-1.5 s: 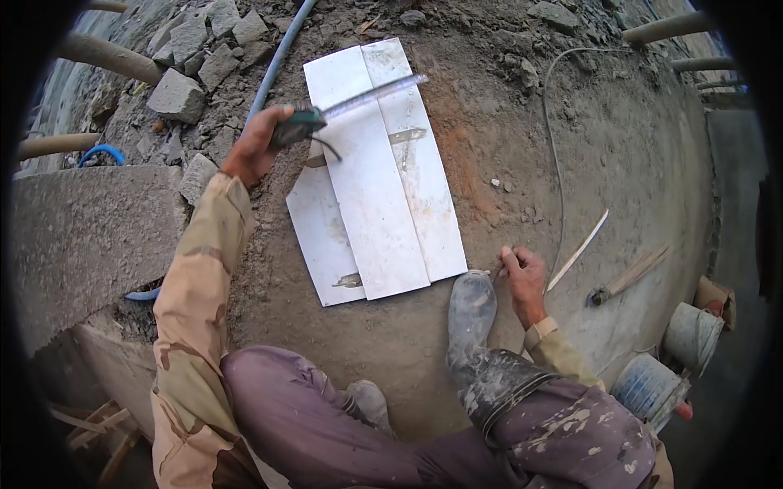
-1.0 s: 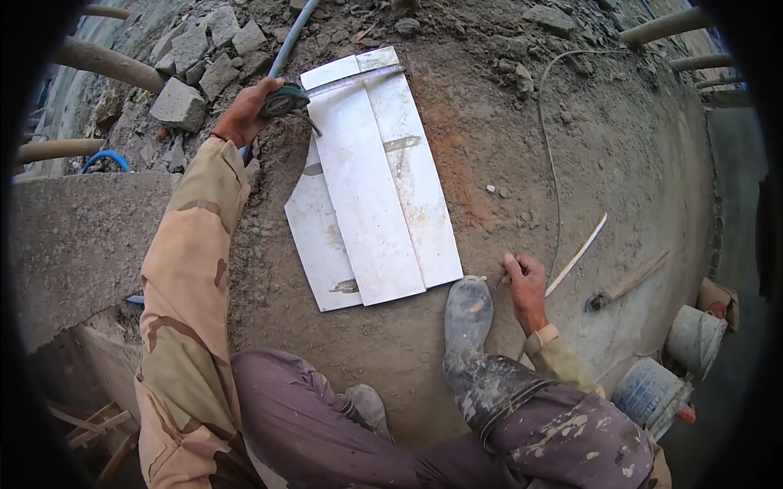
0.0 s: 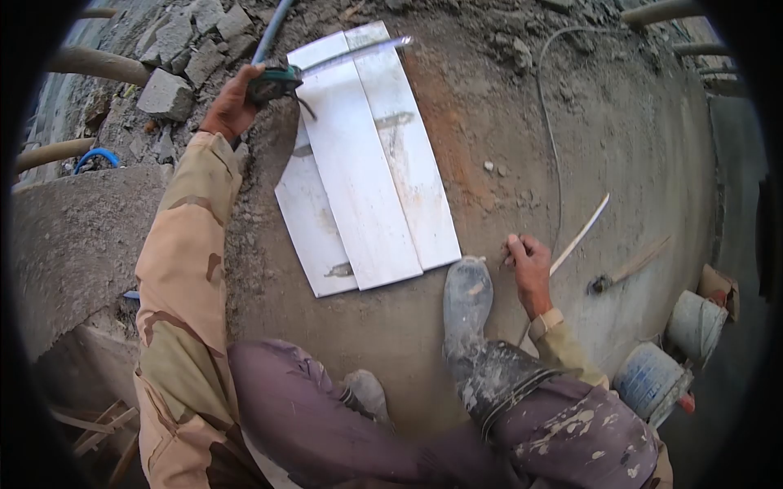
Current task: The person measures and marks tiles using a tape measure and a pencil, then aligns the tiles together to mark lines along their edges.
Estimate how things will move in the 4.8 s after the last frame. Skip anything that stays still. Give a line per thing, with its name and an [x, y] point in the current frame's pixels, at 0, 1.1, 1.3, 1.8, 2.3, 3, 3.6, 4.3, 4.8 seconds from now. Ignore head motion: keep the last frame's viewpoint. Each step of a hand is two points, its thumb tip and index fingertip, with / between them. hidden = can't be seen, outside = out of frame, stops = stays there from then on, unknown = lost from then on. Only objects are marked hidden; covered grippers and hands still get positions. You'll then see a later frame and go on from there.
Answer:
teal tape measure: [276, 83] [337, 273] [337, 272] [240, 271] stops
thin gray pencil: [505, 258] [499, 271] [500, 269] hidden hidden [391, 81] hidden hidden hidden
left hand: [261, 70]/[274, 74] [335, 277]/[335, 266] [333, 278]/[336, 266] [243, 286]/[240, 259] [256, 256]/[217, 215] [356, 200]/[344, 120] [349, 156]/[347, 122] [354, 172]/[344, 118] [348, 156]/[346, 121]
right hand: [511, 237]/[506, 250] [502, 251]/[498, 263] [503, 250]/[498, 262] [499, 245]/[494, 257] [502, 207]/[494, 221] [400, 83]/[401, 81] [346, 38]/[350, 39] [407, 155]/[408, 159] [351, 37]/[352, 37]

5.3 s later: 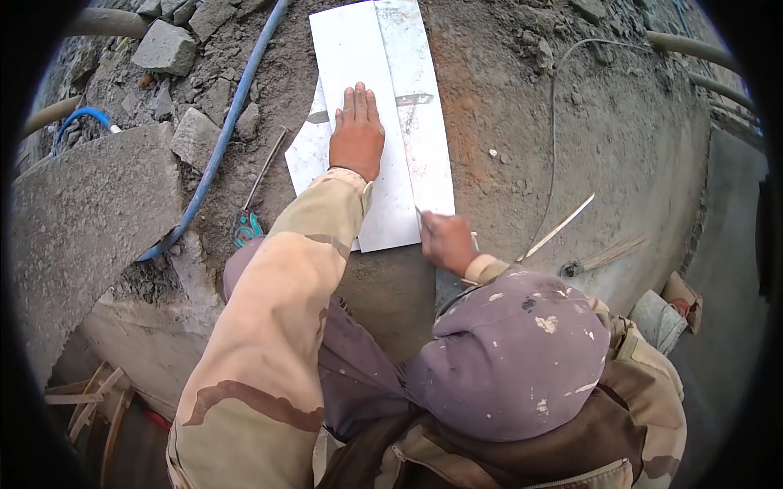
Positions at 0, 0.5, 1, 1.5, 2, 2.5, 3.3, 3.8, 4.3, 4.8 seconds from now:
thin gray pencil: [420, 213] hidden hidden hidden hidden [419, 203] [422, 223] [424, 235] [501, 145] [501, 151]
left hand: [367, 129]/[368, 93] [362, 136]/[366, 93] [363, 138]/[368, 94] [364, 152]/[367, 93] [363, 133]/[366, 93] [366, 161]/[365, 90] [363, 139]/[366, 92] unknown
right hand: [425, 227]/[427, 224] [406, 47]/[408, 48] [395, 73]/[394, 69] [441, 246]/[440, 245] outside [425, 215]/[428, 213] outside [433, 249]/[434, 247] [501, 162]/[504, 152] [483, 190]/[501, 166]

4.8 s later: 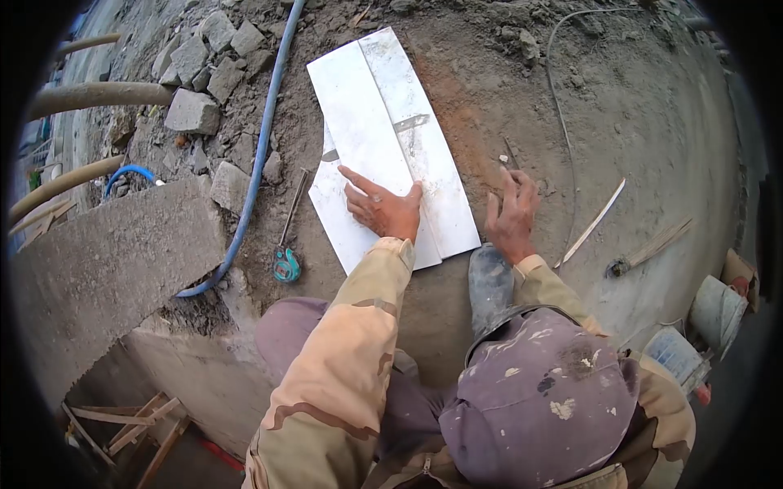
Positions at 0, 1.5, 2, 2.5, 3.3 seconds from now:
narrow white tile strip: [371, 150] [319, 179] stops
left hand: [416, 189]/[337, 171] [258, 184]/[206, 170] [268, 190]/[232, 170] [317, 178]/[288, 154] [630, 386]/[630, 367]
right hand: [495, 197]/[506, 168] [430, 153]/[420, 126] [453, 186]/[441, 153] [495, 292]/[486, 270] [518, 450]/[506, 447]

